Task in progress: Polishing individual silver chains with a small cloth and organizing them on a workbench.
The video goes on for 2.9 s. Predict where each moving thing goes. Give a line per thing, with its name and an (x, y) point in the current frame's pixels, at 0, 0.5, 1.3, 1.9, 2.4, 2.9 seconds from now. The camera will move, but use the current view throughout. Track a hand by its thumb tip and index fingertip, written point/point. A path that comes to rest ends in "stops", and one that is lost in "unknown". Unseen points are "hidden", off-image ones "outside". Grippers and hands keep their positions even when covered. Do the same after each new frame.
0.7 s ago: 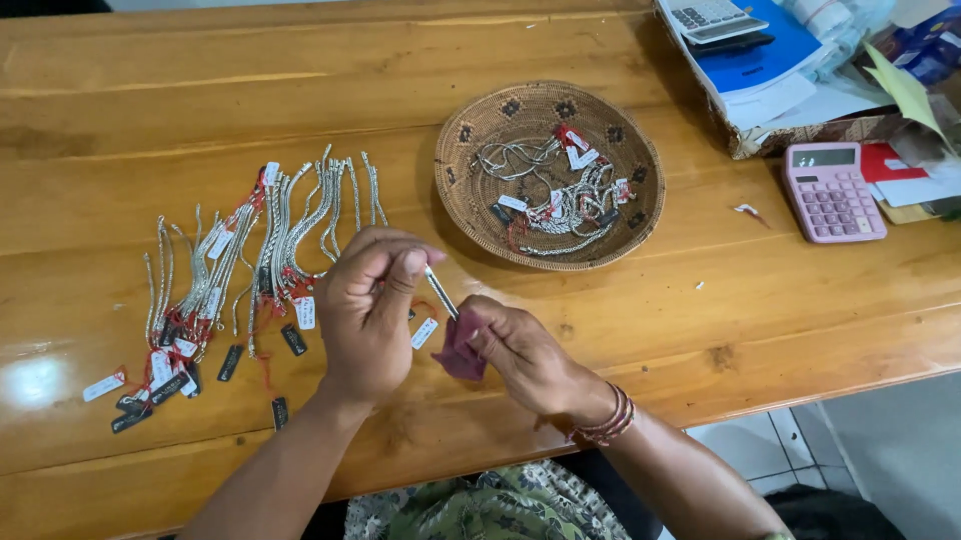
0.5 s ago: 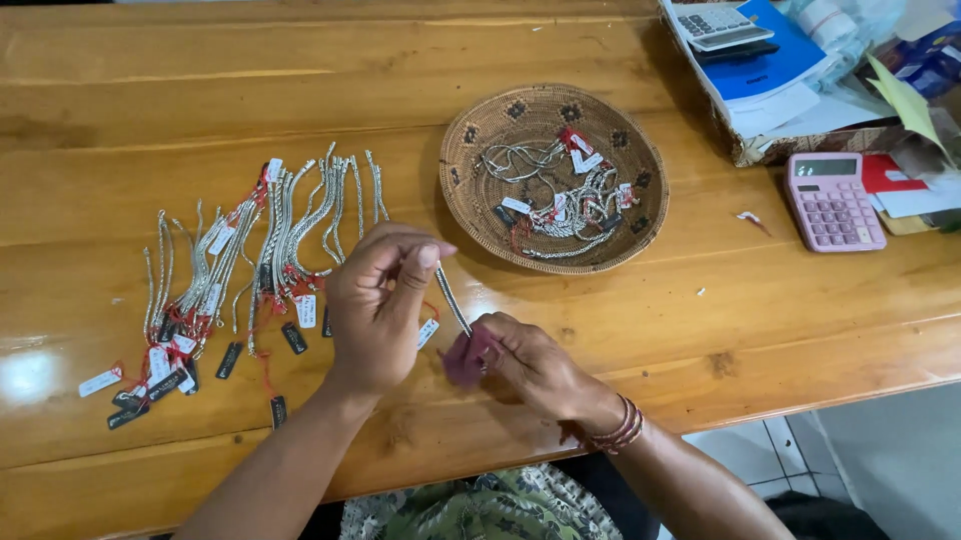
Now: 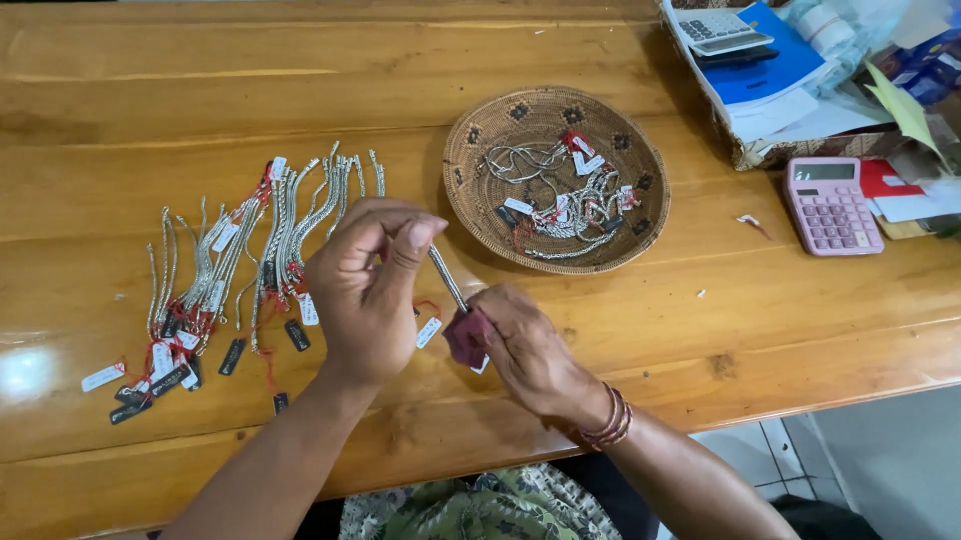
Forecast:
small maroon polishing cloth: (468, 337) (463, 305) (464, 333) (461, 332) (458, 330) (464, 344)
silver chain with tags: (447, 280) (459, 267) (462, 290) (464, 287) (462, 298) (459, 309)
left hand: (421, 216)/(444, 223) (476, 248)/(467, 260) (458, 231)/(455, 246) (453, 252)/(466, 258) (455, 272)/(476, 283) (442, 260)/(467, 280)
right hand: (471, 318)/(465, 343) (459, 292)/(442, 314) (477, 316)/(464, 336) (475, 303)/(454, 329) (464, 297)/(444, 318) (478, 330)/(470, 349)

